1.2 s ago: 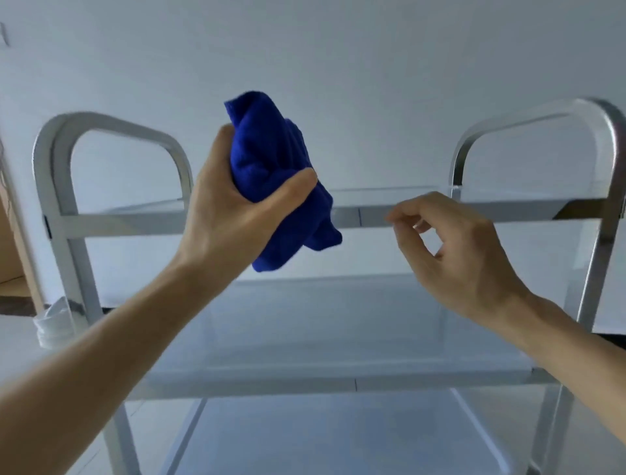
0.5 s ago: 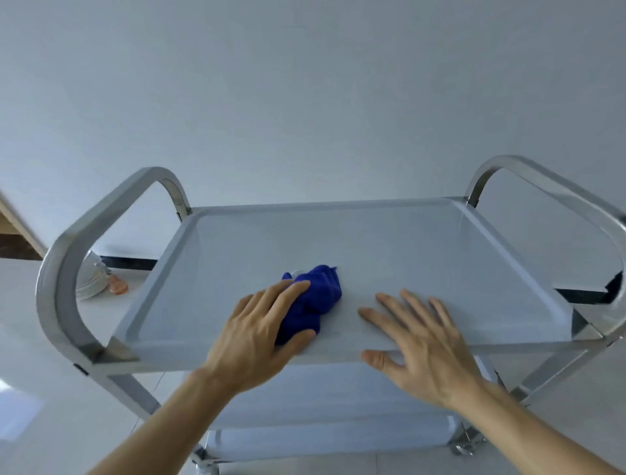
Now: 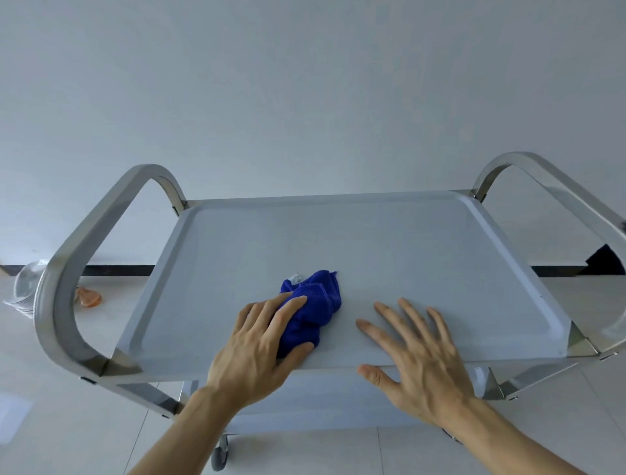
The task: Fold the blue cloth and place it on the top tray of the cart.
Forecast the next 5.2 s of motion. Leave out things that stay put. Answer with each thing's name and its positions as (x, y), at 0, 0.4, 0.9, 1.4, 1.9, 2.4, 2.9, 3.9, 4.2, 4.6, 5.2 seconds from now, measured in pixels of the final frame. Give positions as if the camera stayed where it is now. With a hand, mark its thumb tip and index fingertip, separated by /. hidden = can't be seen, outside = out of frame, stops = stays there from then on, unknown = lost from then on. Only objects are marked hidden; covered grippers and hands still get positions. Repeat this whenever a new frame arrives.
blue cloth: (308, 308) (298, 257) (291, 226) (281, 201) (277, 194) (253, 166) (265, 92) (241, 41) (265, 37) (263, 28) (195, 66)
three-tier metal cart: (340, 299) (332, 265) (325, 241) (317, 220) (316, 212) (312, 206) stops
left hand: (309, 342)/(300, 298) (297, 282)/(291, 249) (289, 249)/(284, 223) (278, 219)/(274, 196) (275, 213)/(274, 191) (240, 145)/(256, 158) (257, 56)/(270, 91) (224, 17)/(253, 49) (223, 9)/(245, 35) (183, 23)/(169, 28) (116, 43)/(102, 58)
right hand: (362, 366)/(363, 325) (345, 303)/(348, 274) (331, 269)/(334, 245) (315, 241)/(320, 221) (313, 244)/(319, 222) (309, 212)/(314, 203) (261, 92)/(264, 85) (245, 40)/(259, 37) (297, 34)/(288, 32) (317, 4)/(307, 3) (245, 52)/(248, 59)

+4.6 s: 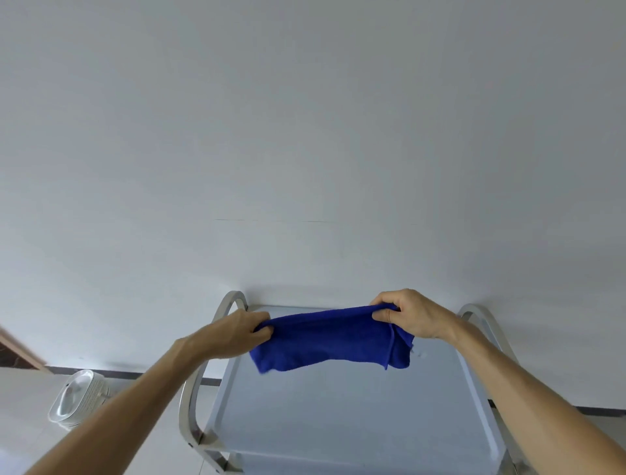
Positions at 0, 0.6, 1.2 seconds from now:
blue cloth: (331, 337) (269, 341) (205, 314)
left hand: (266, 325)/(255, 335) (208, 319)/(195, 334) (159, 321)/(164, 321)
right hand: (375, 313)/(367, 316) (310, 324)/(312, 329) (245, 316)/(244, 318)

